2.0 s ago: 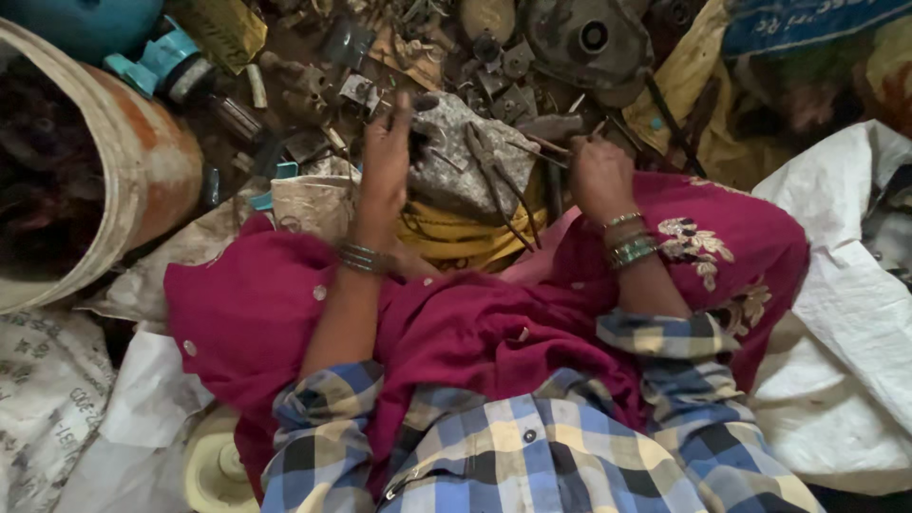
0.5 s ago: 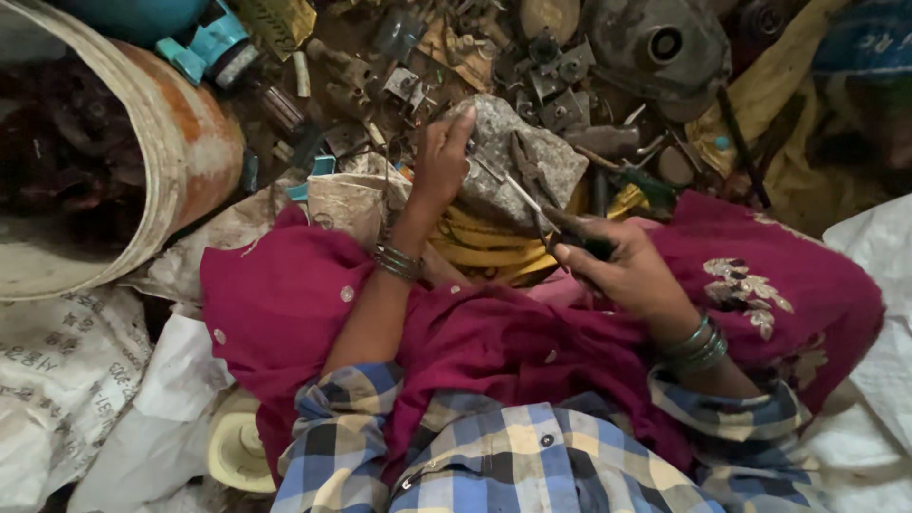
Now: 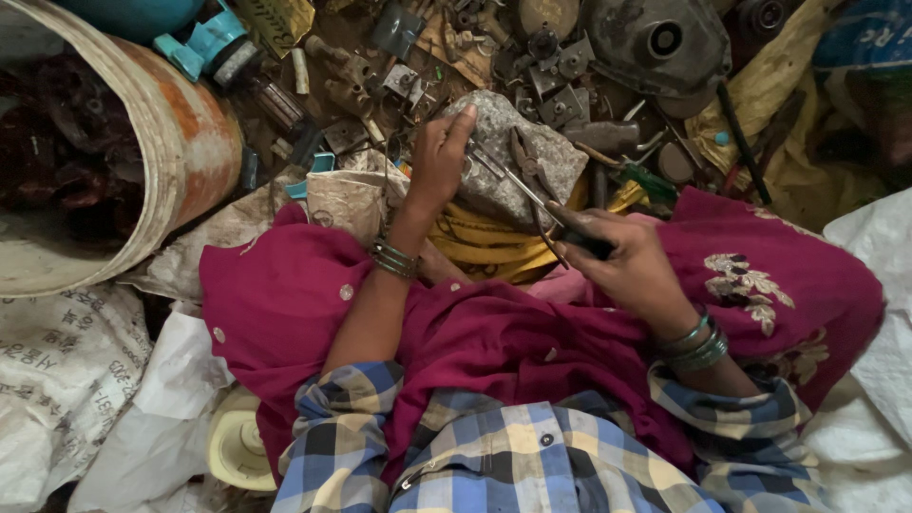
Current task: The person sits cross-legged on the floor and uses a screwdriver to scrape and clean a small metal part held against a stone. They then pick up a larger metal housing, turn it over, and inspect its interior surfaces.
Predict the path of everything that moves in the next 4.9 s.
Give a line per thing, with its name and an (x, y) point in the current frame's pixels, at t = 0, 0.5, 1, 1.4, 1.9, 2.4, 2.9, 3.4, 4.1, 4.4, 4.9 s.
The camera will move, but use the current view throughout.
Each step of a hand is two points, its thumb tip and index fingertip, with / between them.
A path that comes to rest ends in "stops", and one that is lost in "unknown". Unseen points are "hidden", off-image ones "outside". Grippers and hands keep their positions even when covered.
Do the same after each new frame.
green-handled screwdriver: (549, 211) (549, 214) (544, 236) (545, 234) (545, 229) (545, 221) (546, 208) (554, 211) (550, 214) (552, 213) (556, 208)
small metal motor part with shaft: (465, 147) (467, 149) (475, 166) (480, 167) (480, 166) (474, 163) (475, 159) (468, 152) stops
left hand: (471, 106)/(477, 144) (471, 110)/(461, 155) (483, 128)/(479, 148) (484, 130)/(476, 151) (482, 131)/(472, 152) (476, 126)/(474, 139) (481, 122)/(475, 138) (464, 112)/(450, 155) (461, 111)/(450, 157) (463, 111)/(450, 154) (465, 108)/(455, 151)
right hand: (559, 251)/(552, 209) (563, 256)/(556, 213) (547, 258)/(537, 255) (544, 257)/(548, 247) (552, 255)/(558, 233) (553, 245)/(553, 216) (583, 249)/(559, 202) (573, 250)/(565, 200) (573, 254)/(564, 216) (577, 252)/(570, 214) (580, 247)/(574, 209)

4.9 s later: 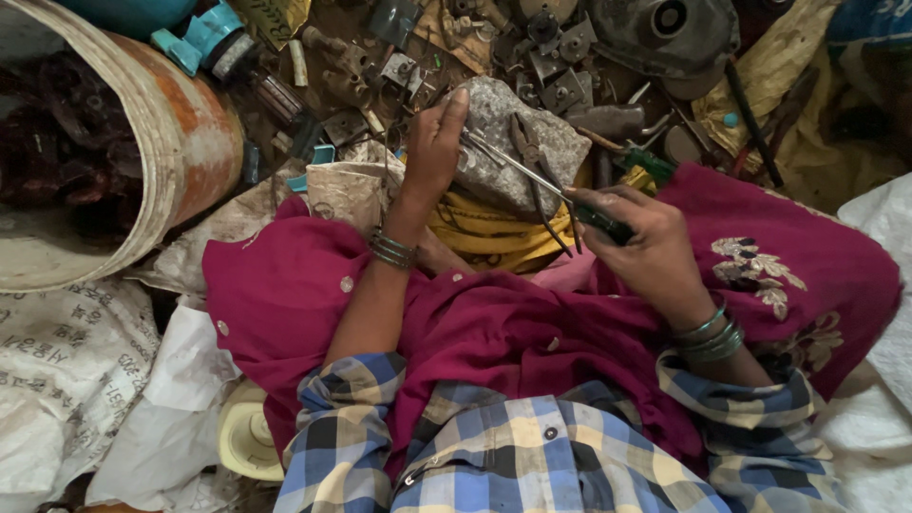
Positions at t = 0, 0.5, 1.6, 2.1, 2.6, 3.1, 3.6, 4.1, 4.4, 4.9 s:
green-handled screwdriver: (554, 191) (558, 191) (549, 202) (545, 204) (545, 202) (550, 198) (547, 208) stops
small metal motor part with shaft: (462, 140) (462, 142) (462, 143) (457, 136) (460, 140) (466, 148) (472, 156) stops
left hand: (460, 92)/(453, 138) (463, 93)/(453, 140) (457, 103)/(462, 117) (444, 93)/(453, 96) (454, 95)/(453, 138) (469, 103)/(465, 132) (473, 115)/(470, 139) (470, 116)/(469, 138) (471, 114)/(468, 132) (466, 114)/(462, 145)
right hand: (579, 229)/(572, 191) (578, 222)/(570, 194) (571, 230)/(560, 206) (583, 221)/(562, 221) (583, 220)/(560, 216) (578, 224)/(578, 202) (570, 233)/(557, 223) (565, 236)/(561, 215) (562, 234)/(561, 210) (561, 235)/(560, 206)

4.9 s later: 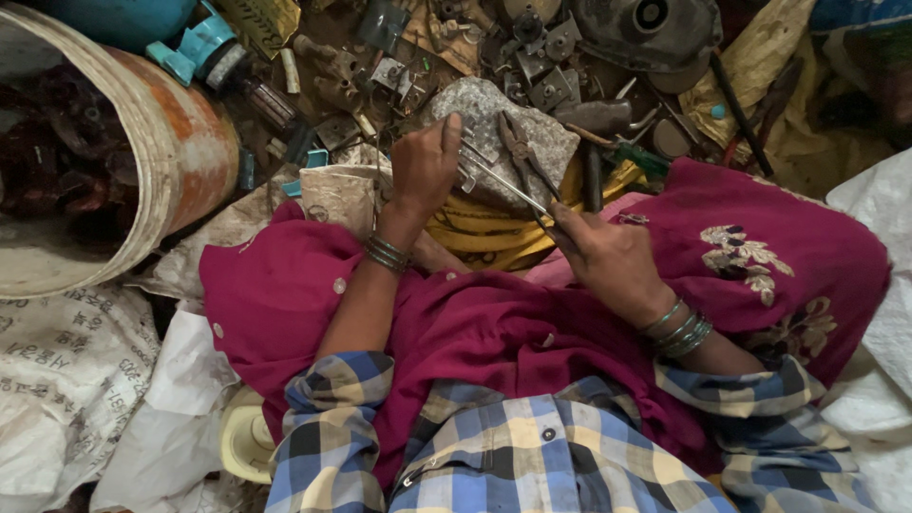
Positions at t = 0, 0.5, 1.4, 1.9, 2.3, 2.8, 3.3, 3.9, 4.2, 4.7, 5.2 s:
green-handled screwdriver: (534, 205) (537, 193) (550, 188) (557, 192) (558, 192) (558, 192) (546, 200) (543, 204) (543, 203) (546, 202) (551, 190)
small metal motor part with shaft: (460, 158) (449, 146) (450, 141) (450, 142) (453, 144) (453, 143) (459, 151) (459, 157) (460, 157) (461, 157) (458, 148)
left hand: (455, 118)/(454, 149) (443, 102)/(445, 140) (442, 104)/(456, 117) (453, 104)/(440, 145) (455, 107)/(446, 148) (454, 105)/(448, 146) (455, 107)/(452, 146) (457, 118)/(456, 138) (456, 118)/(453, 149) (458, 117)/(455, 146) (454, 110)/(445, 153)
right hand: (552, 234)/(551, 205) (557, 217)/(561, 193) (568, 223)/(568, 183) (581, 223)/(581, 185) (581, 222)/(580, 185) (580, 222)/(581, 186) (571, 219)/(562, 210) (564, 225)/(568, 204) (564, 226)/(569, 203) (564, 226)/(572, 202) (571, 214)/(575, 185)

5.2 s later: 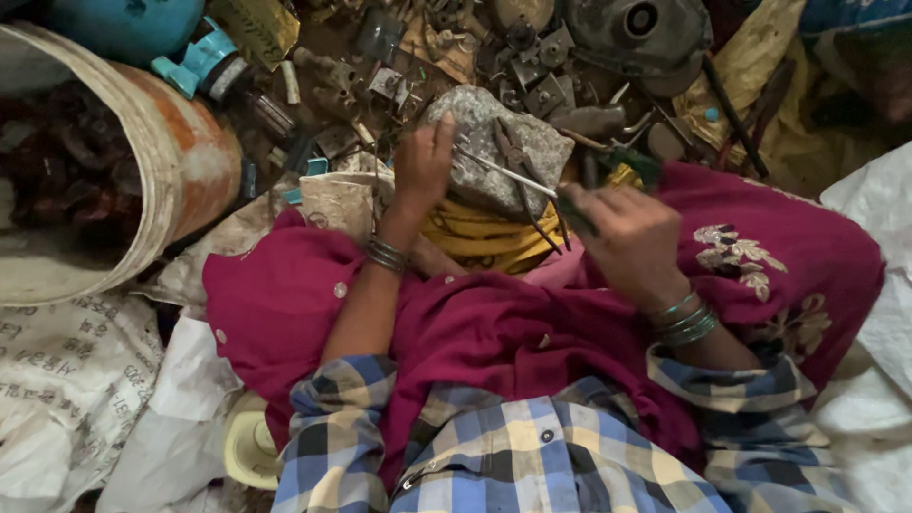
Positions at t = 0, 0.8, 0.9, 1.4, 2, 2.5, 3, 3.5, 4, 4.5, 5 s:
right hand: (565, 215)/(567, 185) (573, 207)/(579, 177) (573, 208)/(580, 178) (571, 209)/(577, 179) (570, 213)/(577, 183) (563, 217)/(558, 218) (557, 225)/(561, 196) (569, 214)/(575, 179) (568, 218)/(572, 181) (570, 219)/(566, 186) (574, 218)/(573, 184)

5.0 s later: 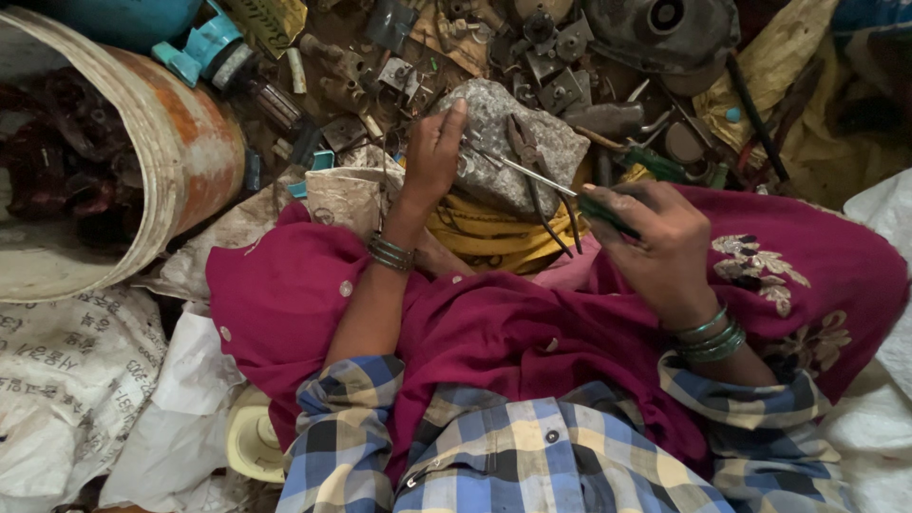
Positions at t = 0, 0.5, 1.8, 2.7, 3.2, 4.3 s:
green-handled screwdriver: (566, 191) (565, 190) (551, 209) (599, 155) (570, 138) (562, 112)
small metal motor part with shaft: (460, 145) (463, 147) (469, 162) (464, 142) (495, 147) (466, 128)
left hand: (457, 105)/(453, 148) (459, 103)/(450, 149) (470, 122)/(464, 151) (462, 95)/(471, 134) (494, 121)/(512, 130) (477, 140)/(472, 103)
right hand: (589, 219)/(590, 184) (588, 222)/(590, 187) (567, 237)/(579, 208) (599, 182)/(608, 161) (548, 170)/(554, 159) (560, 155)/(573, 124)

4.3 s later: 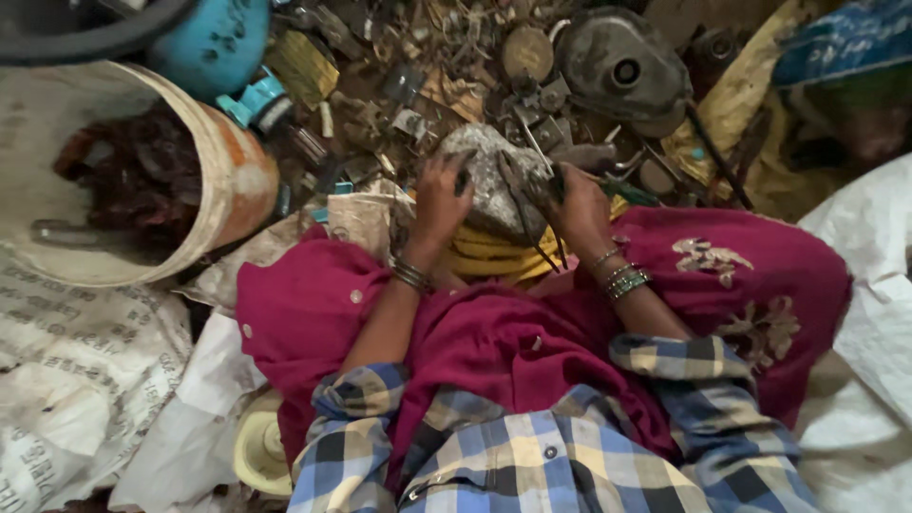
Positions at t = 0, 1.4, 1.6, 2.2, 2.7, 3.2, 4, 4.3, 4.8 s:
green-handled screwdriver: (544, 160) (530, 153) (529, 162) (543, 173) (563, 185) (553, 217) (548, 212) stops
small metal motor part with shaft: (462, 174) (454, 179) (447, 177) (449, 163) (463, 161) (461, 161) (466, 152) stops
left hand: (472, 184)/(467, 153) (469, 178)/(471, 161) (462, 177)/(463, 164) (461, 150)/(462, 138) (465, 134)/(456, 133) (455, 124)/(472, 142) (456, 128)/(467, 135) (454, 122)/(471, 153) (456, 121)/(471, 151)
right hand: (544, 196)/(554, 170) (530, 189)/(544, 157) (535, 195)/(542, 163) (551, 205)/(558, 176) (576, 218)/(572, 190) (574, 246)/(572, 213) (566, 241)/(564, 210) stops

